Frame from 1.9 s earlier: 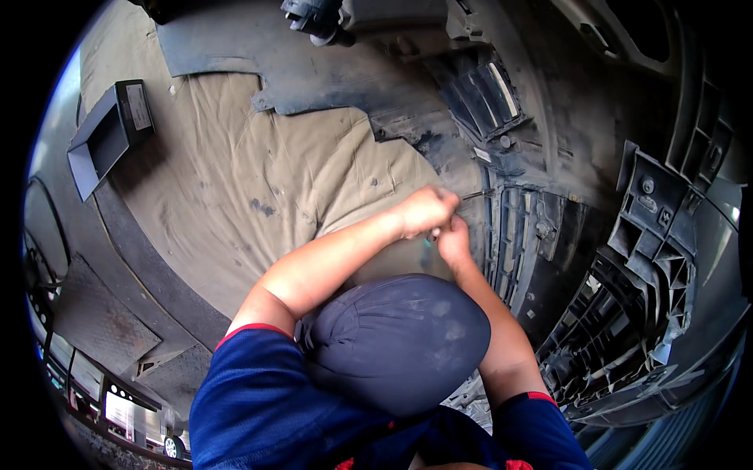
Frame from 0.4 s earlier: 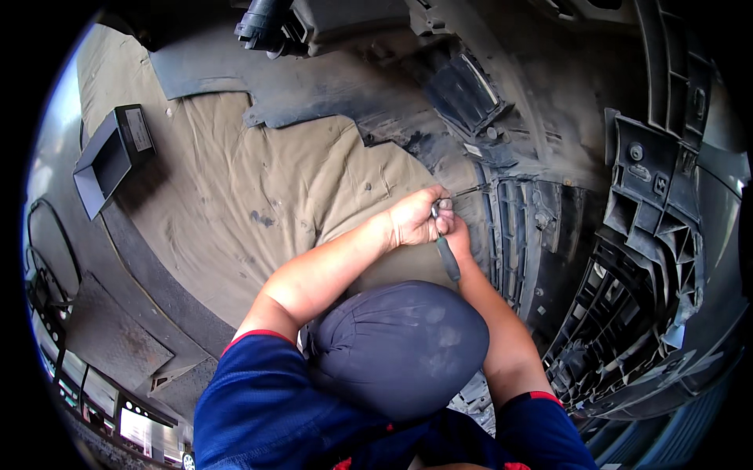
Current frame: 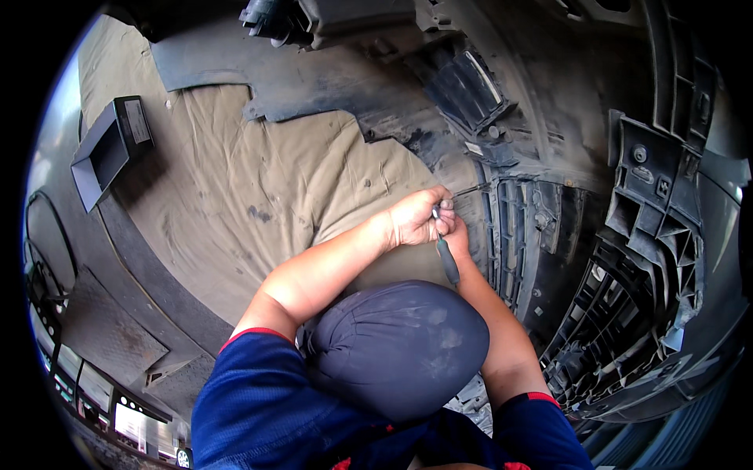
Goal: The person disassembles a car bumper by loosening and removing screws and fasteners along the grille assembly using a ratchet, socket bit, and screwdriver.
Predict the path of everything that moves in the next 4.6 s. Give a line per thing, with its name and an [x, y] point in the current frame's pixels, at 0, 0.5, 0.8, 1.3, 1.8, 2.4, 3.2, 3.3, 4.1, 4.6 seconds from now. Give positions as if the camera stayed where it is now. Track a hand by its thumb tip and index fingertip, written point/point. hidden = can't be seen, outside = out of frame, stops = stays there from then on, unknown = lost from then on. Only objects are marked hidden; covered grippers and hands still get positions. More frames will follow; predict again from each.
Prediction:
green-handled ratchet with extension and bit: [440, 229] [437, 226] [447, 232] [439, 225] [436, 231] [440, 229] [404, 230] [405, 269] [514, 344] [534, 406]
left hand: [452, 199]/[446, 214] [451, 204]/[452, 215] [463, 201]/[456, 218] [456, 200]/[448, 205] [455, 196]/[448, 215] [460, 195]/[453, 209] [396, 253]/[399, 240] [394, 268]/[407, 263] [548, 264]/[554, 236] [602, 380]/[604, 366]
right hand: [442, 209]/[433, 207] [436, 211]/[428, 215] [449, 220]/[444, 214] [439, 210]/[435, 206] [439, 207]/[429, 214] [441, 212]/[436, 211] [413, 237]/[395, 229] [414, 255]/[398, 248] [513, 342]/[508, 334] [535, 406]/[534, 401]

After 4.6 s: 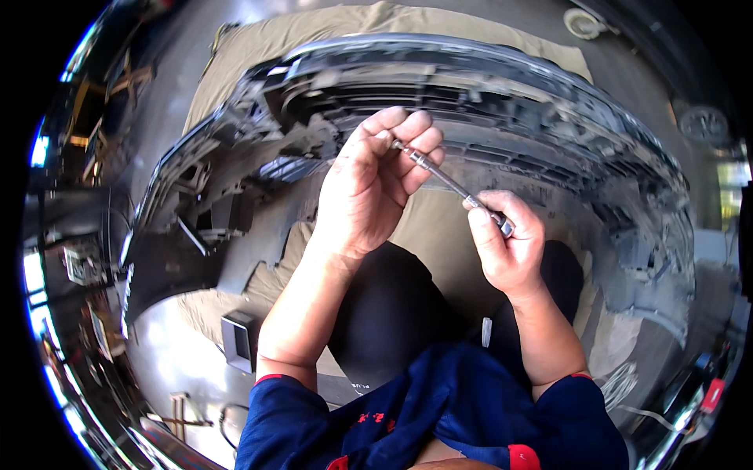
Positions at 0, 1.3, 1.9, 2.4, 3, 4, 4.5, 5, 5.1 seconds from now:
green-handled ratchet with extension and bit: [482, 209] [651, 259] [652, 261] [660, 263] [675, 240] [682, 233] [679, 222] stops
left hand: [380, 132]/[402, 113] [674, 203]/[671, 205] [667, 215]/[669, 216] [663, 196]/[665, 209] [670, 170]/[682, 133] [657, 158]/[653, 116] [656, 158]/[655, 118] unknown
right hand: [474, 210]/[473, 207] [655, 259]/[655, 260] [660, 261]/[654, 267] [663, 259]/[659, 261] [678, 235]/[675, 238] [682, 229]/[683, 234] [680, 220]/[676, 222] stops

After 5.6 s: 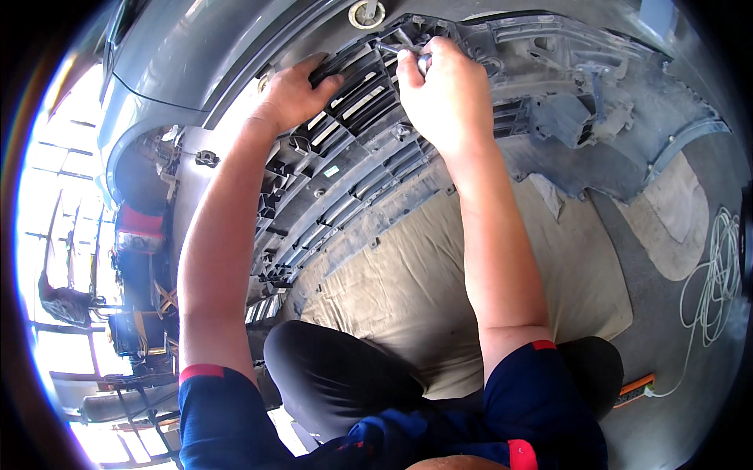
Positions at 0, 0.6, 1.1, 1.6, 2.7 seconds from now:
green-handled ratchet with extension and bit: [420, 60] [412, 85] [431, 104] [410, 68] [398, 63]
left hand: [339, 78]/[319, 55] [342, 79]/[323, 58] [344, 80]/[324, 59] [343, 77]/[323, 58] [383, 57]/[391, 39]
right hand: [408, 61]/[427, 59] [411, 33]/[402, 41] [399, 49]/[397, 65] [401, 71]/[401, 59] [385, 60]/[395, 54]

